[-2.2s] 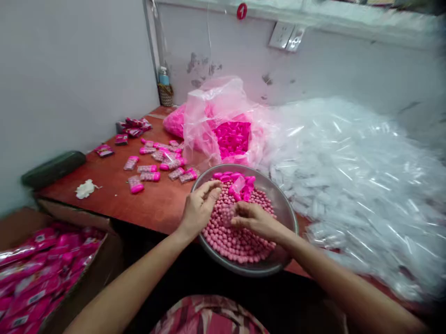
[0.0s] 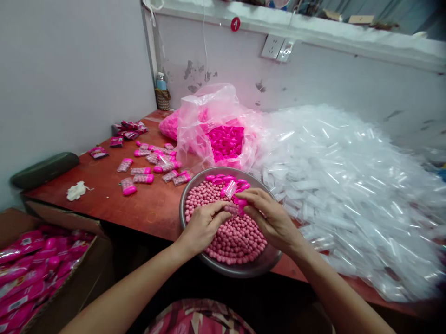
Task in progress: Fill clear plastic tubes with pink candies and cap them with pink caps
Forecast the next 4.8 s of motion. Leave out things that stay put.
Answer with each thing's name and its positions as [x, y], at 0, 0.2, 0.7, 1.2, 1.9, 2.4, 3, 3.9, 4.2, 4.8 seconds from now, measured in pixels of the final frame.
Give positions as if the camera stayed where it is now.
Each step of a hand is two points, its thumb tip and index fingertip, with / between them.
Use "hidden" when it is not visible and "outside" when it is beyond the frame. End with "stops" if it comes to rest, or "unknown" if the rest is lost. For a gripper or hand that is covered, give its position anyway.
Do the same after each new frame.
clear plastic tube: [229, 209] [226, 211] [225, 215] [226, 210] [229, 220] [191, 167] [181, 181] stops
pink plastic cap: [241, 204] [235, 211] [235, 209] [232, 200] [238, 215] [199, 160] [187, 176] stops
clear plastic tube: [230, 189] [230, 189] [230, 189] [230, 189] [230, 189] [230, 189] [230, 196] [230, 206] [229, 207] [232, 211]
left hand: [232, 212]/[240, 211] [230, 215]/[236, 218] [229, 211]/[236, 204] [224, 206]/[230, 199] [230, 214]/[238, 205] [193, 168]/[192, 156] [220, 205]/[225, 195] [228, 211]/[232, 205] [231, 210]/[232, 203] [227, 216]/[232, 213]
right hand: [246, 207]/[234, 195] [240, 213]/[226, 198] [242, 217]/[235, 197] [254, 217]/[244, 205] [239, 210]/[229, 208] [236, 191]/[238, 194] unknown

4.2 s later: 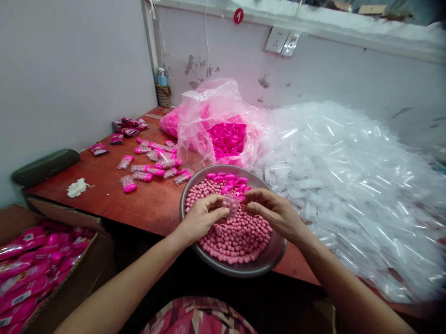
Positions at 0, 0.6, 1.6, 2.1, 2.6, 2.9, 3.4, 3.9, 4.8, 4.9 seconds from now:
clear plastic tube: [230, 206] [234, 211] [227, 205] [227, 203] [226, 210] [223, 218] [229, 211] [225, 210] [193, 163] [193, 163]
pink plastic cap: hidden hidden [241, 198] [252, 184] [232, 202] [227, 210] [234, 205] [227, 196] [187, 166] [187, 166]
left hand: [232, 209]/[233, 202] [228, 214]/[233, 212] [227, 207]/[231, 204] [227, 207]/[231, 198] [227, 214]/[235, 207] [227, 218]/[232, 222] [226, 211]/[233, 210] [224, 204]/[227, 203] [215, 188]/[214, 181] [216, 191]/[215, 185]
right hand: [248, 205]/[243, 200] [243, 206]/[238, 205] [250, 196]/[244, 196] [249, 188]/[249, 189] [234, 211]/[237, 212] [232, 216]/[238, 220] [232, 218]/[225, 194] [223, 214]/[225, 185] [292, 205]/[289, 207] [291, 206]/[289, 204]

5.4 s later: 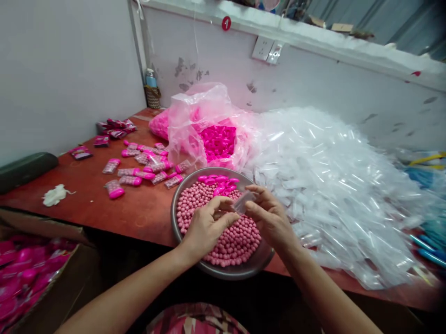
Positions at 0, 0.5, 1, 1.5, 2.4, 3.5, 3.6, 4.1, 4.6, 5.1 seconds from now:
clear plastic tube: [242, 202] [223, 216] [223, 204] [218, 206] [214, 207] [219, 223] [219, 223] [217, 226] [221, 223] [218, 224]
pink plastic cap: hidden hidden hidden hidden [225, 198] [225, 219] [225, 219] [222, 222] [228, 217] [224, 218]
left hand: [237, 214]/[236, 204] [203, 199]/[208, 194] [217, 209]/[220, 204] [219, 209]/[221, 205] [218, 204]/[219, 200] [220, 221]/[230, 213] [221, 223]/[231, 215] [221, 223]/[229, 218] [223, 219]/[230, 210] [221, 219]/[230, 209]
right hand: [249, 203]/[249, 188] [225, 218]/[223, 222] [221, 216]/[221, 208] [228, 216]/[225, 208] [222, 205]/[223, 195] [230, 224]/[223, 220] [231, 227]/[224, 221] [229, 228]/[220, 221] [243, 214]/[232, 206] [225, 216]/[216, 216]

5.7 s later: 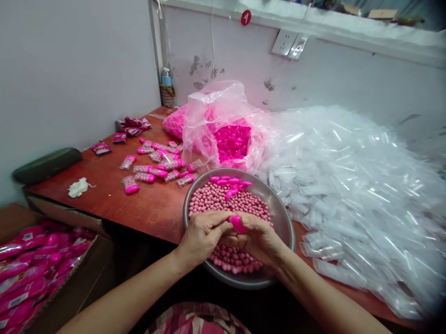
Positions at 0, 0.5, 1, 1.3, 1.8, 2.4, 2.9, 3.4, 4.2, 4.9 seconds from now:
clear plastic tube: [229, 228] [198, 187] [198, 165] hidden hidden hidden hidden hidden hidden hidden
pink plastic cap: [238, 224] [212, 183] hidden hidden hidden hidden hidden hidden hidden hidden
clear plastic tube: hidden hidden hidden [298, 210] [251, 208] [243, 215] [228, 213] [234, 212] [235, 216] [230, 207]
left hand: [232, 223]/[243, 215] [209, 187]/[208, 177] unknown
right hand: [239, 222]/[226, 216] [265, 204]/[247, 207] [288, 216]/[280, 212] [295, 213]/[289, 205] [250, 216]/[249, 194] [247, 215]/[243, 216] [228, 219]/[230, 216] [245, 215]/[239, 204] [242, 223]/[239, 223] [249, 190]/[249, 191]

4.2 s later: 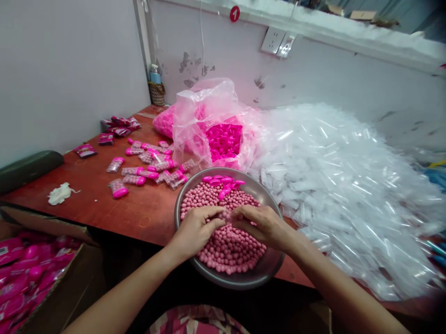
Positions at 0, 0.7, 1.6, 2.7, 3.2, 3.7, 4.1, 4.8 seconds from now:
clear plastic tube: [227, 216] [222, 208] [221, 209] [224, 218] [225, 225] [222, 224] [205, 197] hidden
pink plastic cap: hidden [234, 192] [233, 196] [232, 215] [233, 221] [230, 217] [215, 193] hidden
left hand: [224, 221]/[233, 213] [223, 211]/[227, 206] [224, 212]/[227, 206] [226, 218]/[234, 212] [229, 225]/[239, 217] [224, 222]/[233, 221] [208, 197]/[207, 187] [241, 219]/[238, 205]
right hand: [235, 224]/[231, 224] [241, 189]/[241, 189] [239, 194]/[239, 193] [242, 227]/[236, 209] [240, 215]/[226, 211] [229, 208]/[213, 218] [297, 215]/[267, 213] [315, 259]/[310, 248]

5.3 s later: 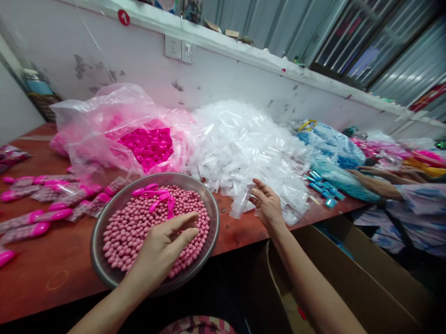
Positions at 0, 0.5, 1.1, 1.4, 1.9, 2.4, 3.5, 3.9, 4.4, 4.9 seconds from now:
clear plastic tube: [242, 201] [207, 215] [169, 220] [156, 221] [171, 224] [152, 193] [149, 225] [141, 224] [135, 219] [137, 224]
clear plastic tube: hidden [214, 205] [185, 208] [189, 190] [178, 191] stops
pink plastic cap: hidden hidden hidden hidden hidden hidden hidden [164, 219] [169, 220] [153, 219]
left hand: [198, 227]/[200, 212] [207, 220]/[209, 224] [172, 227]/[177, 216] [162, 223]/[154, 219] [164, 228]/[168, 220] [150, 197]/[151, 189] [142, 229]/[143, 210] [144, 219]/[149, 211] [140, 219]/[143, 209] [143, 221]/[149, 216]
right hand: [252, 188]/[251, 179] [218, 201]/[212, 196] [183, 212]/[179, 201] [190, 196]/[192, 180] [180, 223]/[177, 214] [184, 190]/[180, 178] [151, 239]/[152, 230] [170, 212]/[168, 210] [173, 215]/[171, 217] [152, 221]/[155, 218]

